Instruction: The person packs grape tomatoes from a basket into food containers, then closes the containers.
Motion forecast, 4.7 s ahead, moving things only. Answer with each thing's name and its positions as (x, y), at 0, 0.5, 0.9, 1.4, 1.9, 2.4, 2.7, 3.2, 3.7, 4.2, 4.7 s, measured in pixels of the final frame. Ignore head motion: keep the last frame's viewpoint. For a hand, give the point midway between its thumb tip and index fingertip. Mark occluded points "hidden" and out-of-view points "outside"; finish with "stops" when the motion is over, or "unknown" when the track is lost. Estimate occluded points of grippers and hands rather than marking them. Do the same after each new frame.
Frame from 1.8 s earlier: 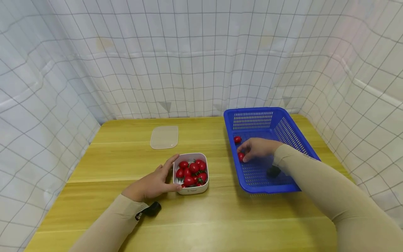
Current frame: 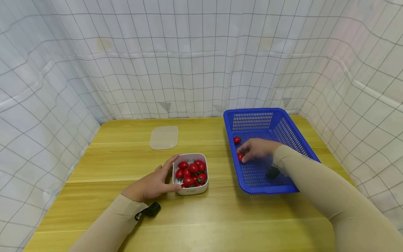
red grape tomato: (241, 157) (240, 157) (241, 156) (243, 154) (244, 138) (220, 134) (204, 138) (188, 148) (186, 151) stops
right hand: (233, 159) (233, 159) (234, 159) (236, 156) (236, 142) (212, 138) (197, 142) (181, 152) (179, 155) stops

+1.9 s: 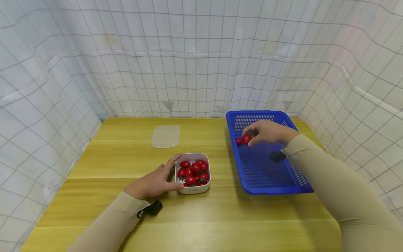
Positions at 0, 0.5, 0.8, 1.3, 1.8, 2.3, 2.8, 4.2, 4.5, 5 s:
red grape tomato: (246, 139) (223, 134) (208, 137) (191, 147) (189, 150) (189, 151) (188, 152) (181, 171) stops
right hand: (239, 143) (216, 138) (201, 142) (185, 151) (183, 154) (183, 155) (182, 156) (194, 139) (227, 126) (232, 143)

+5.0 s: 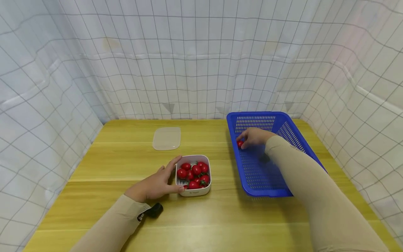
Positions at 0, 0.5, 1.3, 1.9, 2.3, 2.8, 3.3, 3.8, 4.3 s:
red grape tomato: (241, 143) (240, 143) (240, 143) (241, 143) (241, 131) (221, 131) (196, 152) (189, 158) (186, 163)
right hand: (233, 144) (232, 146) (232, 146) (232, 145) (233, 135) (214, 135) (189, 155) (181, 162) (178, 165)

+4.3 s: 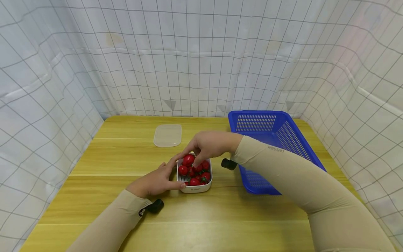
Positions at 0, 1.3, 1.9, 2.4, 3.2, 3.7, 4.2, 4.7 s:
left hand: (179, 168) (178, 168) (171, 154) (152, 131) (149, 132) (154, 136) (155, 138) (155, 139)
right hand: (181, 162) (184, 149) (182, 133) (174, 126) (169, 133) (170, 139) stops

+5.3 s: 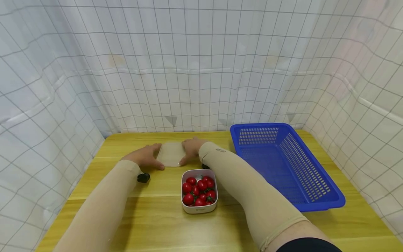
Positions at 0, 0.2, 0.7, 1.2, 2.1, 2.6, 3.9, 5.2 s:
translucent square plastic lid: (171, 154) (171, 155) (171, 154) (171, 154) (170, 153) (170, 147) (190, 143) (198, 156)
left hand: (158, 155) (159, 155) (158, 156) (159, 155) (159, 151) (158, 145) (173, 137) (179, 149)
right hand: (174, 153) (175, 154) (176, 155) (174, 156) (174, 153) (174, 144) (194, 137) (200, 146)

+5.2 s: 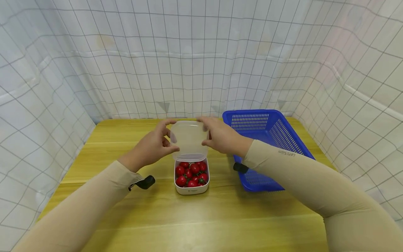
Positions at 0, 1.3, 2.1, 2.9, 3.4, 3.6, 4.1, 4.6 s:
translucent square plastic lid: (190, 140) (190, 153) (191, 167) (191, 169) stops
left hand: (172, 135) (172, 155) (175, 180) (180, 166) stops
right hand: (192, 132) (196, 155) (199, 172) (193, 165) (194, 167) (194, 167) (197, 170) (200, 170)

